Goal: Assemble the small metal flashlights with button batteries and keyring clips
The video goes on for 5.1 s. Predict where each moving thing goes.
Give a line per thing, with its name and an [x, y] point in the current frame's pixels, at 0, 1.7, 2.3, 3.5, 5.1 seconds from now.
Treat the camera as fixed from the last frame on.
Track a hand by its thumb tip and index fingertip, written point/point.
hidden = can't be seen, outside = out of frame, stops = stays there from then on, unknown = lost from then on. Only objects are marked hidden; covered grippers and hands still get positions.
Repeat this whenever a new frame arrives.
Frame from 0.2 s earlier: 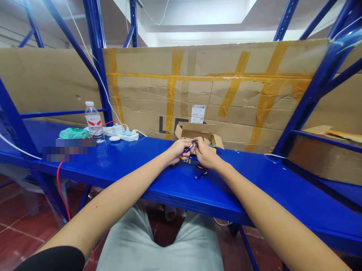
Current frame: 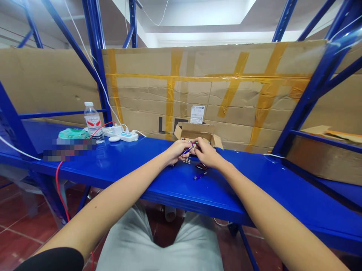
small open cardboard box: [197, 135] [280, 162] [292, 168] [296, 168] [296, 168]
blue-purple metal flashlight: [187, 150] [178, 144] [179, 143] [192, 147] hidden
left hand: [194, 146]/[194, 148] [184, 137]/[183, 140] [184, 138]/[183, 140] [189, 145]/[189, 146] [224, 131]/[227, 135]
right hand: [195, 149]/[191, 144] [281, 169]/[285, 171] [280, 168]/[279, 170] [196, 149]/[198, 150] unknown

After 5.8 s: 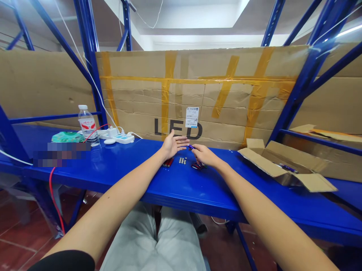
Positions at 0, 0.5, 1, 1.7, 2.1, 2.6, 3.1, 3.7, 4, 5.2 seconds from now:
blue-purple metal flashlight: [192, 148] [193, 151] [194, 149] [194, 149] [194, 149] [194, 148] [194, 148] [194, 147] [194, 147] [183, 155]
left hand: [172, 129]/[188, 137] [170, 128]/[186, 135] [171, 128]/[186, 136] [172, 128]/[186, 136] [173, 129]/[187, 137] [174, 129]/[188, 138] [174, 129]/[188, 138] [174, 129]/[188, 138] [174, 129]/[188, 138] [179, 153]/[181, 153]
right hand: [192, 150]/[189, 152] [195, 150]/[192, 155] [196, 148]/[193, 154] [196, 149]/[193, 154] [196, 149]/[193, 154] [196, 149]/[193, 154] [195, 148]/[196, 155] [195, 147]/[195, 153] [195, 148]/[194, 154] [188, 155]/[186, 155]

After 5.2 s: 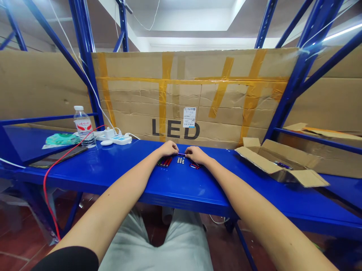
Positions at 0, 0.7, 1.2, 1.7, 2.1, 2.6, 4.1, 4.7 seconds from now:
blue-purple metal flashlight: [182, 154] hidden hidden [192, 157] stops
red metal flashlight: [169, 161] [169, 161] [171, 164] [191, 155] [196, 148] [195, 149] [201, 146] [200, 145]
left hand: [177, 153]/[179, 153] [171, 157]/[172, 157] [170, 157]/[171, 158] [177, 153]/[182, 154] [177, 157]/[184, 159] [181, 157]/[185, 158] [187, 158]/[191, 159] [190, 150]/[189, 150]
right hand: [186, 155]/[184, 155] [178, 157]/[174, 159] [175, 162]/[169, 166] [192, 164]/[190, 164] [198, 155]/[195, 153] [196, 155]/[192, 152] [201, 152]/[197, 149] [197, 149]/[197, 151]

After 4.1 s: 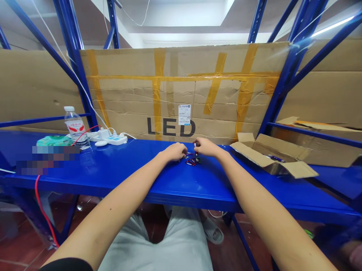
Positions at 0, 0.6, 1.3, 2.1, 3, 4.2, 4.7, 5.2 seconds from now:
red metal flashlight: [196, 143] [195, 142] [194, 144] [196, 145] [191, 145] [190, 145] stops
left hand: [183, 156]/[187, 157] [185, 148]/[185, 148] [184, 148]/[187, 149] [186, 157]/[188, 158] [186, 142]/[189, 142] [168, 154]/[169, 155] [182, 146]/[183, 146] [184, 146]/[183, 148]
right hand: [197, 149]/[193, 146] [193, 146]/[193, 148] [195, 147]/[190, 147] [197, 148]/[193, 149] [192, 149]/[188, 149] [190, 149]/[186, 148] [188, 148]/[183, 149] [190, 147]/[187, 147]

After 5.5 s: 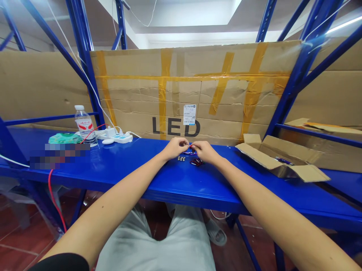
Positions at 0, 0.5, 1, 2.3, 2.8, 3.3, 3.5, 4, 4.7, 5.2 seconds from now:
red metal flashlight: [192, 146] [192, 145] [192, 144] [190, 144] [188, 146] [183, 137] [177, 133] [173, 135] [186, 140] [185, 139]
left hand: [188, 147]/[189, 148] [188, 147]/[189, 148] [189, 146]/[188, 147] [190, 147]/[191, 137] [191, 155]/[192, 140] [189, 143]/[183, 133] [185, 138]/[177, 128] [180, 141]/[179, 132] [188, 144]/[191, 140] [188, 142]/[188, 136]
right hand: [192, 146]/[191, 151] [191, 146]/[191, 148] [195, 146]/[192, 147] [187, 138]/[188, 143] [186, 140]/[189, 144] [192, 143]/[193, 147] [193, 159]/[194, 160] [190, 153]/[190, 155] [192, 141]/[189, 139] [191, 142]/[188, 139]

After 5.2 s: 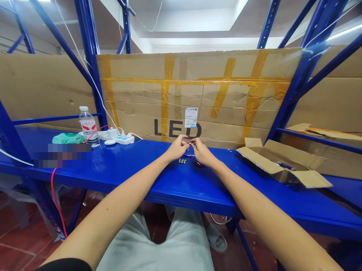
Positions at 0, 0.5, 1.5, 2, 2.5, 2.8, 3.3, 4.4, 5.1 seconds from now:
red metal flashlight: [187, 142] [188, 145] [194, 144] [194, 144] [195, 144] [194, 144] [196, 144] [195, 142] [192, 146]
left hand: [190, 145]/[190, 138] [189, 139]/[185, 146] [168, 126]/[182, 132] [168, 126]/[183, 134] [167, 127]/[183, 134] [168, 127]/[183, 134] [168, 127]/[184, 134] [169, 127]/[184, 135] [179, 132]/[184, 138]
right hand: [193, 145]/[190, 142] [190, 149]/[189, 148] [195, 145]/[190, 147] [195, 144]/[191, 146] [196, 144]/[192, 145] [196, 145]/[192, 147] [196, 143]/[194, 146] [195, 142]/[194, 146] [192, 145]/[191, 149]

